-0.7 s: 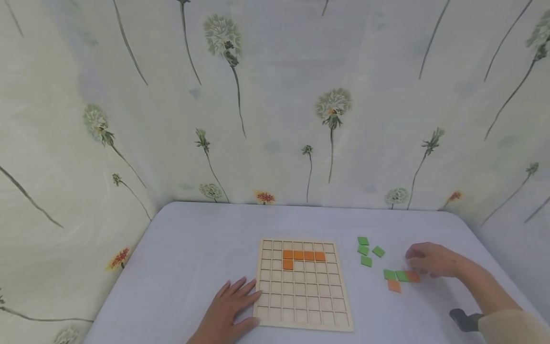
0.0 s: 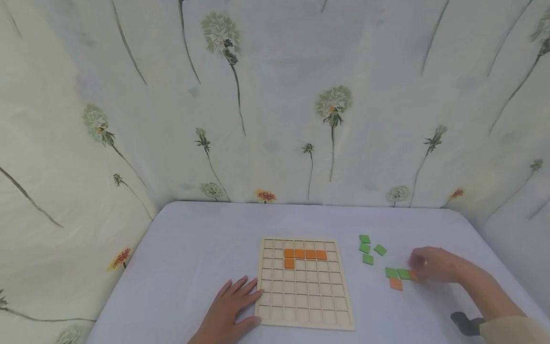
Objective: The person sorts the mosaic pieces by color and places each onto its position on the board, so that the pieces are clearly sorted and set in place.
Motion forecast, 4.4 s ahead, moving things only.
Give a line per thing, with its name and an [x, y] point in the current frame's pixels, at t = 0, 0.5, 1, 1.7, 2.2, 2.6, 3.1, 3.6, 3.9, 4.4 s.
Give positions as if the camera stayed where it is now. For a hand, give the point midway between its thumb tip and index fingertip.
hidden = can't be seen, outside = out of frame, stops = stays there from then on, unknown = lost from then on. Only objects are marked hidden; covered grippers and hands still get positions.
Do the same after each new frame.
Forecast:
orange square tile: [415, 275] [416, 275] [417, 275] [418, 280] [417, 279] [412, 272] [397, 261] [371, 252] [351, 249] [321, 250]
right hand: [416, 266] [419, 269] [421, 270] [421, 271] [422, 269] [416, 265] [402, 256] [378, 249] [359, 246] [330, 246]

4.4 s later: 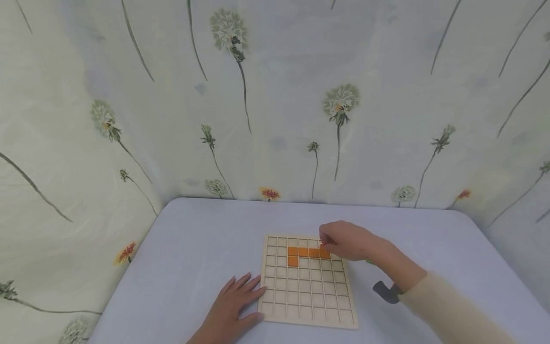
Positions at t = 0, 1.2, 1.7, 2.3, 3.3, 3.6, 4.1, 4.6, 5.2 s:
orange square tile: [325, 249] [304, 257] stops
right hand: [334, 245] [313, 251] [312, 253] [313, 253] [321, 253] [325, 255] [336, 256] [353, 248] [377, 252]

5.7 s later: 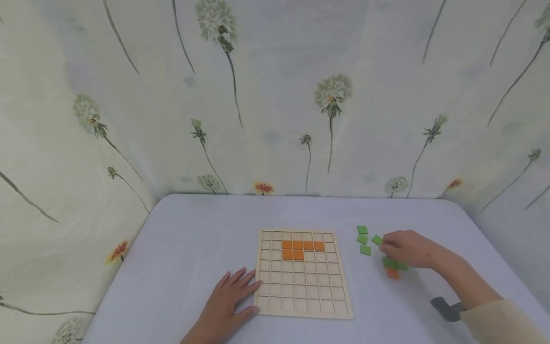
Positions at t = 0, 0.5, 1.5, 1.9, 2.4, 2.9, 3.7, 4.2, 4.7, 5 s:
orange square tile: [393, 273] [393, 273] [391, 276] [391, 277] [392, 278] [386, 269] [347, 246] [322, 244] [315, 247] [311, 248]
right hand: [387, 250] [392, 254] [396, 270] [396, 270] [394, 268] [391, 260] [357, 242] [333, 238] [326, 239] [323, 242]

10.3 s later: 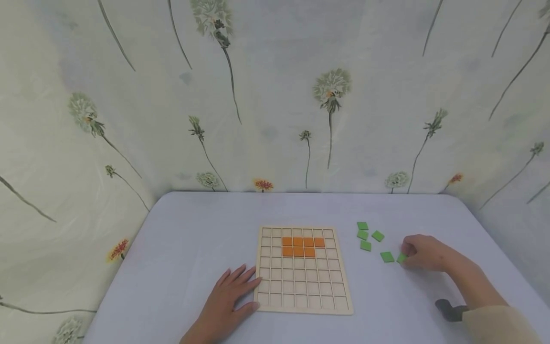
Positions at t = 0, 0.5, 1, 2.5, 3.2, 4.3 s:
green square tile: [401, 259] [402, 259] [391, 249] [310, 243] [291, 262] [288, 273]
right hand: [409, 255] [410, 251] [400, 244] [320, 238] [300, 255] [299, 263]

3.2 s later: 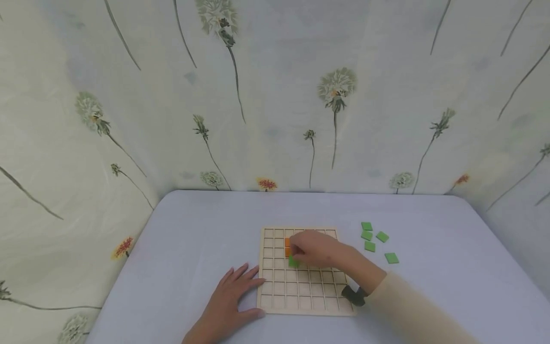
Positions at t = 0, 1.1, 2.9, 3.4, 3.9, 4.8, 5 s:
green square tile: [294, 262] [291, 273] stops
right hand: [303, 255] [302, 263] [320, 255] [342, 246] [357, 229] [370, 224] [372, 224]

